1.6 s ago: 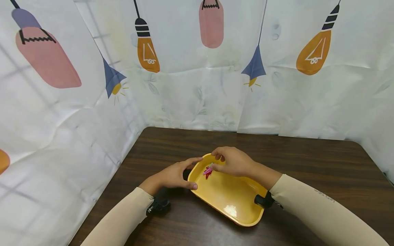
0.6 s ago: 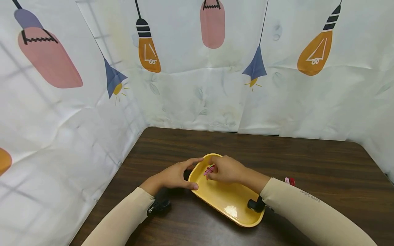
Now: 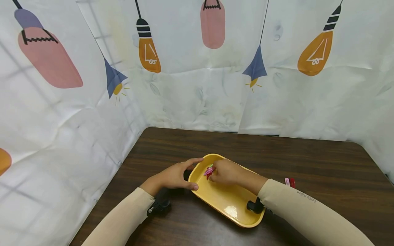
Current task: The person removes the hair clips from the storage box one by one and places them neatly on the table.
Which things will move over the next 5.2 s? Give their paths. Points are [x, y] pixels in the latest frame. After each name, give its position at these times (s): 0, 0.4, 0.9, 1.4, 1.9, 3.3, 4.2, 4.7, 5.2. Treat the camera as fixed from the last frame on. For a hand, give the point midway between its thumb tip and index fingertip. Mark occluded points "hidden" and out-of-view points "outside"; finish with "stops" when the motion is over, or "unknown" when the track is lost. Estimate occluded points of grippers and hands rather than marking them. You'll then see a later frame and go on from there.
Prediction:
pink hair clip: [209, 171] [209, 172] [209, 173] [208, 173] [207, 174] [208, 175] [210, 173] [212, 168] [221, 162]
right hand: [206, 178] [204, 176] [203, 178] [202, 177] [201, 177] [201, 180] [204, 179] [205, 172] [214, 166]

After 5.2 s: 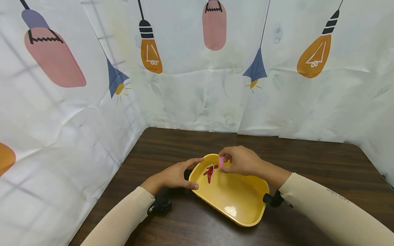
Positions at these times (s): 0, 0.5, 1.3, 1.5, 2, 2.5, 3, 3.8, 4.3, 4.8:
pink hair clip: [221, 162] [234, 159] [253, 160] [258, 161] [271, 163] [281, 166] [291, 172] [297, 182] [297, 184] [297, 185]
right hand: [214, 166] [227, 163] [247, 164] [252, 165] [266, 166] [277, 169] [287, 175] [292, 185] [292, 188] [292, 183]

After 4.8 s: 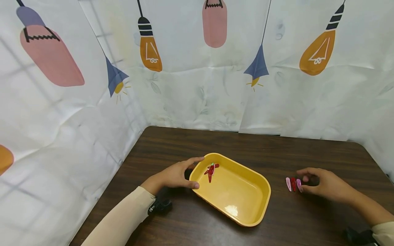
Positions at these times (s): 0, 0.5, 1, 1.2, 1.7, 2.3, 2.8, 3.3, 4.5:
right hand: [294, 183] [287, 166] [271, 157] [265, 155] [251, 153] [235, 152] [225, 156] [219, 160] [203, 170]

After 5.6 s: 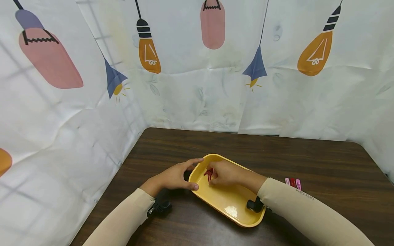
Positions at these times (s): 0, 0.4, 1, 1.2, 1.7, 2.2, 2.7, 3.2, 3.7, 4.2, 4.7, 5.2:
red hair clip: [209, 177] [209, 178] [209, 178] [209, 177] [209, 178] [211, 176] [211, 170] [215, 164] [224, 161] [237, 159] [253, 162] [267, 166]
right hand: [203, 180] [203, 180] [202, 182] [202, 182] [203, 182] [205, 179] [204, 173] [208, 167] [218, 164] [231, 162] [248, 165] [261, 169]

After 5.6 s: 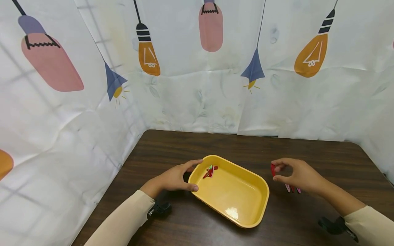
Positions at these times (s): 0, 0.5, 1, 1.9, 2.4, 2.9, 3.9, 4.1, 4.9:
red hair clip: [273, 170] [280, 175] [282, 181] [283, 183] stops
right hand: [268, 173] [275, 177] [277, 183] [278, 187] [274, 179] [265, 168] [242, 162] [238, 161] [223, 160]

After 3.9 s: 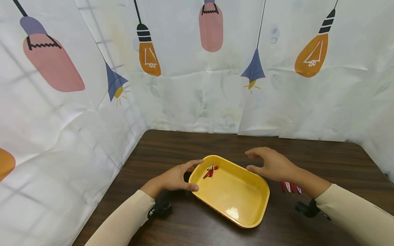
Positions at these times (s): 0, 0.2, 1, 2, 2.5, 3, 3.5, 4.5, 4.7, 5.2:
right hand: [242, 162] [238, 161] [224, 160] [211, 160] [206, 164] [202, 169] [201, 175] [204, 179] stops

